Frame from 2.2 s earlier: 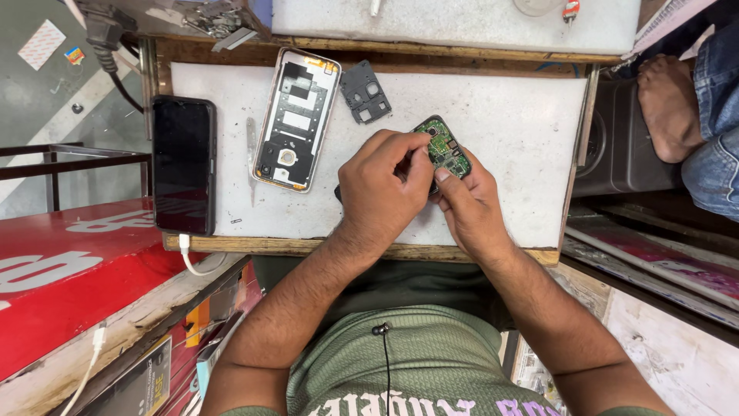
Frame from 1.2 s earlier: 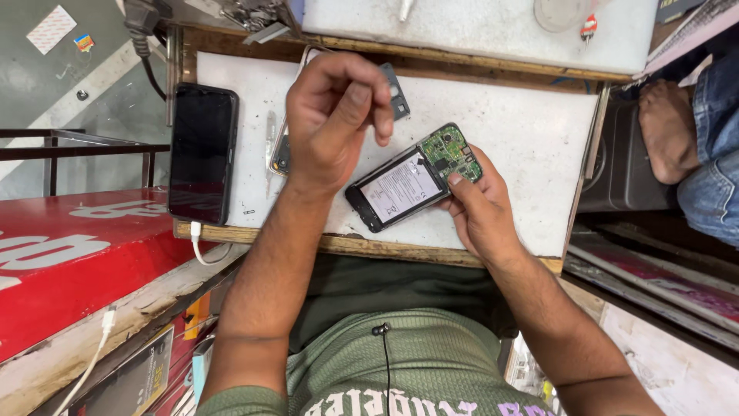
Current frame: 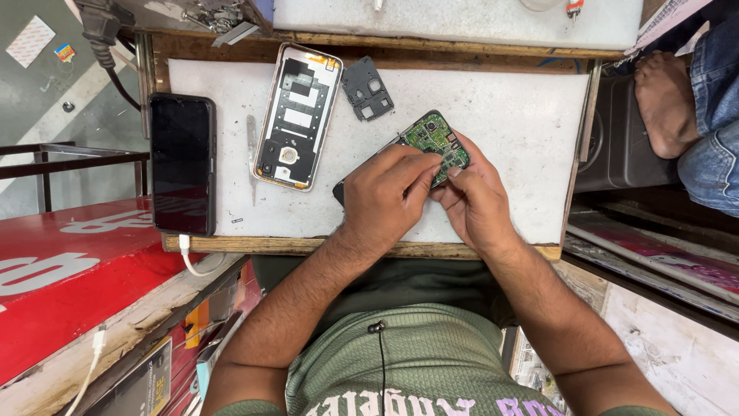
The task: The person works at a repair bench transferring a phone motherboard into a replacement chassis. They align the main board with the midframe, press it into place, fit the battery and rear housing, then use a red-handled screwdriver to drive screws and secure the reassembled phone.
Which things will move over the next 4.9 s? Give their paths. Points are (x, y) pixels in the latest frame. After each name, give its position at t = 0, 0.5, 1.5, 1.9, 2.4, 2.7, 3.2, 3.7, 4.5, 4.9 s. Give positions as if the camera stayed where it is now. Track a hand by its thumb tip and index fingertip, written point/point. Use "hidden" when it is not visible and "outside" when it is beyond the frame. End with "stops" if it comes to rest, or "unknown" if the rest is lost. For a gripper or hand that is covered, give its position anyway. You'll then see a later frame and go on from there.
black phone chassis with battery: (402, 165) (420, 163) (395, 160) (396, 161) (390, 160) (385, 161) (388, 159) (384, 161) stops
green phone motherboard: (438, 142) (455, 138) (431, 135) (432, 135) (425, 134) (420, 134) (423, 133) (419, 136) stops
left hand: (435, 169)/(436, 156) (458, 159)/(463, 145) (431, 157)/(435, 141) (429, 159)/(434, 143) (426, 158)/(427, 141) (417, 158)/(421, 142) (424, 155)/(426, 140) (418, 158)/(420, 143) stops
right hand: (455, 170)/(436, 129) (476, 166)/(454, 128) (451, 166)/(432, 129) (451, 164)/(432, 128) (444, 165)/(426, 127) (440, 163)/(422, 127) (443, 162)/(425, 125) (439, 165)/(421, 127) stops

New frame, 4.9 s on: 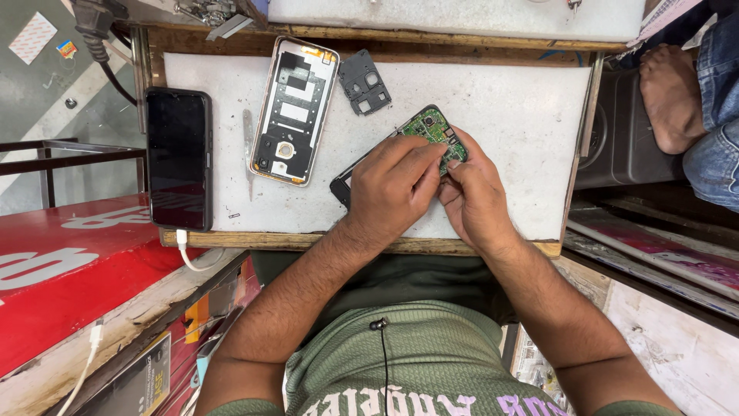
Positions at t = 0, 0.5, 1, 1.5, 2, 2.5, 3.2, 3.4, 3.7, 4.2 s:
left hand: (436, 160)/(439, 143) (434, 159)/(438, 144) (427, 166)/(430, 151) (422, 162)/(426, 146) (421, 167)/(423, 152) (419, 176)/(423, 157) (430, 165)/(436, 151) (428, 168)/(432, 154) (427, 168)/(431, 155) (372, 177)/(373, 163)

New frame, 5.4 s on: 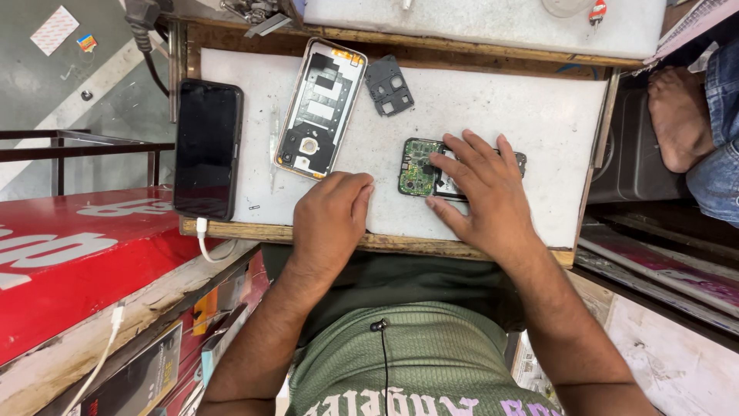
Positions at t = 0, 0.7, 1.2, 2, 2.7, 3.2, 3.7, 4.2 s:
black phone chassis with battery: (455, 171) (463, 173) (463, 174) stops
thin metal blade: (375, 180) (415, 169) (425, 174) (425, 178) (403, 178) (434, 197) hidden hidden
left hand: (371, 189)/(367, 182) (406, 182)/(409, 168) (418, 183)/(418, 172) (420, 186)/(419, 178) (397, 186)/(398, 176) (424, 209)/(429, 194) (414, 202)/(425, 188) (412, 201)/(424, 187)

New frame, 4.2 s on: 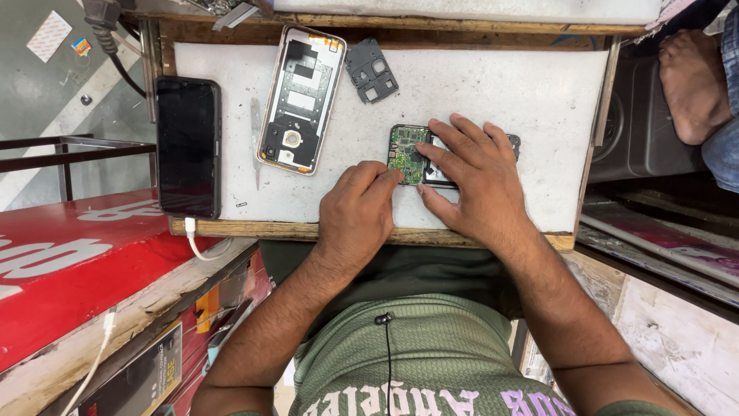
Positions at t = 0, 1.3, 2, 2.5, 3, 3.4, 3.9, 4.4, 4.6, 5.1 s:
green phone motherboard: (408, 154) (406, 153) (399, 157) (402, 156) (423, 155) (444, 153) (404, 145) (405, 161) (441, 161) (445, 165)
thin metal blade: hidden (348, 170) (370, 161) (386, 147) (385, 139) (359, 156) (369, 159) (380, 163) (386, 165) (402, 172)
left hand: (386, 187)/(397, 172) (343, 178)/(338, 166) (367, 168)/(365, 154) (377, 153)/(380, 146) (376, 146)/(380, 135) (350, 161)/(350, 150) (397, 174)/(399, 165) (369, 164)/(370, 156) (376, 167)/(378, 161) (412, 191)/(413, 178)
right hand: (421, 190)/(420, 149) (420, 188)/(422, 145) (409, 176)/(402, 140) (402, 184)/(400, 141) (416, 188)/(416, 127) (451, 192)/(454, 120) (422, 200)/(424, 126) (396, 188)/(389, 134) (430, 190)/(435, 135) (440, 203)/(456, 143)

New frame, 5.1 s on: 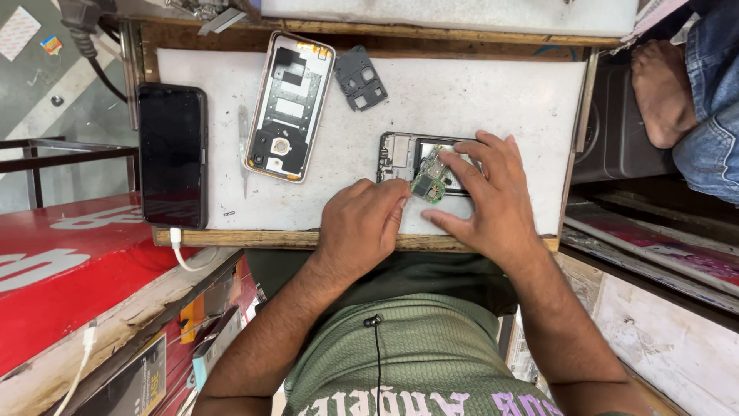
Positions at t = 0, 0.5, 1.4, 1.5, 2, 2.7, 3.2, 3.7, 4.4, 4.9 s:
thin metal blade: (393, 182) (408, 188) (421, 167) hidden hidden hidden hidden hidden hidden hidden
left hand: (403, 201)/(404, 188) (395, 188)/(399, 178) (412, 173)/(415, 162) (414, 172)/(416, 160) (416, 174)/(416, 162) (415, 162)/(415, 149) (418, 152)/(418, 141) (415, 156)/(417, 148) (411, 165)/(414, 157) (412, 165)/(413, 158)

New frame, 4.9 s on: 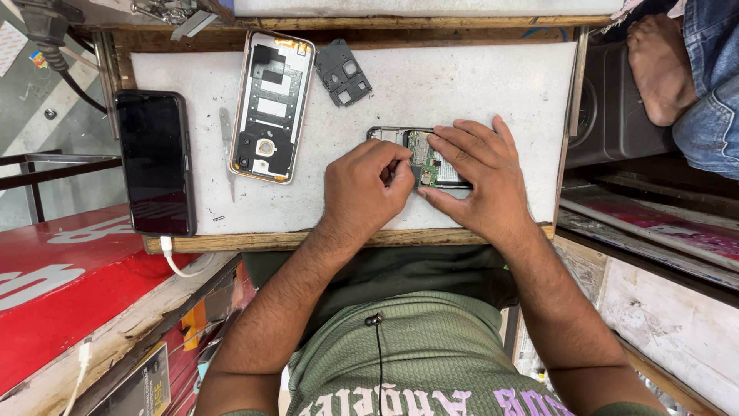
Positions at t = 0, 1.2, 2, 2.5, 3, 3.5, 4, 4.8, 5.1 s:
thin metal blade: hidden hidden hidden hidden (389, 164) (401, 148) hidden hidden hidden
left hand: (403, 164)/(404, 156) (402, 165)/(405, 155) (403, 165)/(406, 157) (398, 161)/(404, 150) (376, 170)/(381, 157) (396, 153)/(396, 136) (413, 148)/(414, 135) (411, 158)/(412, 151) (409, 154)/(412, 145)
right hand: (421, 196)/(429, 142) (420, 194)/(428, 141) (421, 196)/(429, 141) (421, 196)/(436, 133) (423, 200)/(441, 134) (424, 202)/(446, 133) (422, 199)/(430, 144) stops

